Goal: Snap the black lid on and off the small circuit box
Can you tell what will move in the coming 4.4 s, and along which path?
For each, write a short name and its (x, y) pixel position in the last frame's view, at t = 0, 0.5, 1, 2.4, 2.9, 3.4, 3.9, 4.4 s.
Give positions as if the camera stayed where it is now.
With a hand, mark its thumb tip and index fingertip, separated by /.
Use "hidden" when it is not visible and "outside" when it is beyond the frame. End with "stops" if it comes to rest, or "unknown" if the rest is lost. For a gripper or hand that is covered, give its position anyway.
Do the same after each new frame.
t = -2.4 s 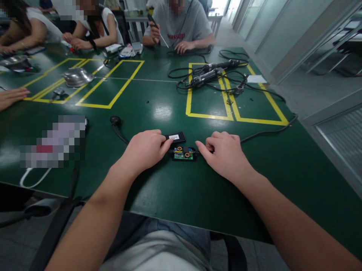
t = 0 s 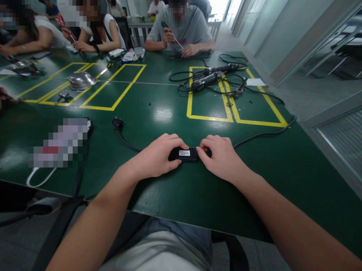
black lid with white label: (184, 154) (173, 139) (173, 138) (183, 152) (183, 153) (178, 141) stops
left hand: (178, 161)/(188, 153) (169, 145)/(171, 141) (173, 146)/(163, 152) (183, 160)/(187, 150) (182, 160)/(187, 150) (178, 148)/(179, 139) (171, 141)/(169, 140) (175, 142)/(162, 153)

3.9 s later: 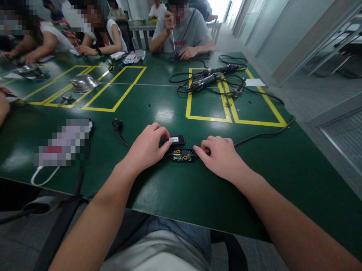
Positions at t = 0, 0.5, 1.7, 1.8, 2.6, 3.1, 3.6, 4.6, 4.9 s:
black lid with white label: (175, 140) (174, 141) (174, 141) (174, 141) (171, 136) (180, 155) (180, 151) (171, 140) (171, 140)
left hand: (170, 141)/(168, 141) (174, 143)/(162, 154) (173, 147)/(160, 154) (173, 146)/(160, 153) (168, 143)/(174, 135) (176, 160)/(185, 153) (176, 156)/(183, 145) (172, 144)/(163, 153) (171, 147)/(162, 150)

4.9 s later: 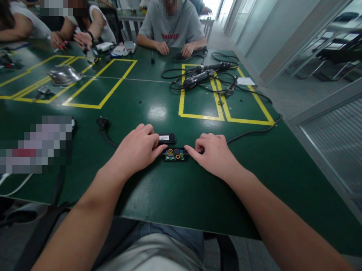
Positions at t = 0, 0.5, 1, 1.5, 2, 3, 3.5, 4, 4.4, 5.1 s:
black lid with white label: (165, 139) (164, 136) (173, 151) (174, 151) (165, 139) (165, 139) (165, 137) (174, 151) (176, 152) (168, 140)
left hand: (164, 147)/(155, 150) (163, 143)/(168, 133) (171, 158)/(179, 152) (172, 157)/(179, 147) (162, 141)/(165, 133) (161, 142)/(149, 152) (164, 143)/(167, 135) (171, 159)/(178, 152) (172, 159)/(179, 151) (166, 143)/(157, 151)

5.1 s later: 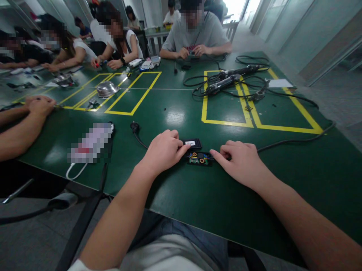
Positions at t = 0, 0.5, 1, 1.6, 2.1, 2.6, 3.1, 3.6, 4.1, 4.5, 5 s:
black lid with white label: (191, 144) (191, 144) (191, 144) (186, 142) (199, 156) (196, 157) (190, 145) stops
left hand: (188, 147)/(179, 154) (189, 147)/(179, 154) (188, 149)/(177, 157) (184, 148)/(188, 142) (194, 163)/(201, 157) (191, 165)/(197, 158) (185, 150)/(185, 151) (176, 154)/(171, 161) (175, 150)/(170, 162) (175, 150)/(168, 162) (177, 152)/(170, 163)
right hand: (210, 151)/(225, 164) (208, 149)/(225, 162) (207, 151)/(224, 163) (212, 147)/(221, 160) (213, 149)/(219, 159) (212, 150)/(219, 160) (212, 151)/(219, 163) (206, 153)/(213, 163) (210, 150)/(216, 163) stops

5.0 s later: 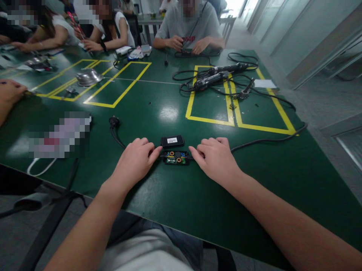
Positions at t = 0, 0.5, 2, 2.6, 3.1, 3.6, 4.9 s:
black lid with white label: (173, 141) (173, 136) (170, 144) (170, 143) (170, 143) (172, 142) (178, 156)
left hand: (159, 148)/(152, 159) (169, 146)/(177, 141) (167, 146)/(168, 149) (164, 142)/(155, 155) (166, 146)/(155, 155) (166, 144)/(174, 140) (177, 162)/(185, 156)

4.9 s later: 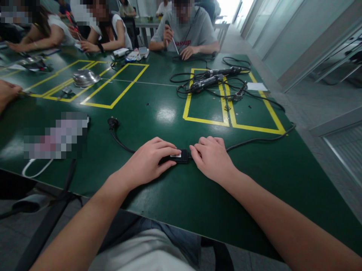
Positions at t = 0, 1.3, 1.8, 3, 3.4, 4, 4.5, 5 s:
black lid with white label: (176, 156) (167, 141) stops
left hand: (175, 161)/(183, 156) (162, 143)/(155, 151) (163, 143)/(155, 155) (162, 141)/(154, 155) (165, 142)/(154, 154) (164, 142)/(154, 153) (165, 145)/(158, 142) (165, 144)/(169, 135)
right hand: (191, 146)/(193, 155) (188, 148)/(194, 158) (188, 149)/(197, 161) stops

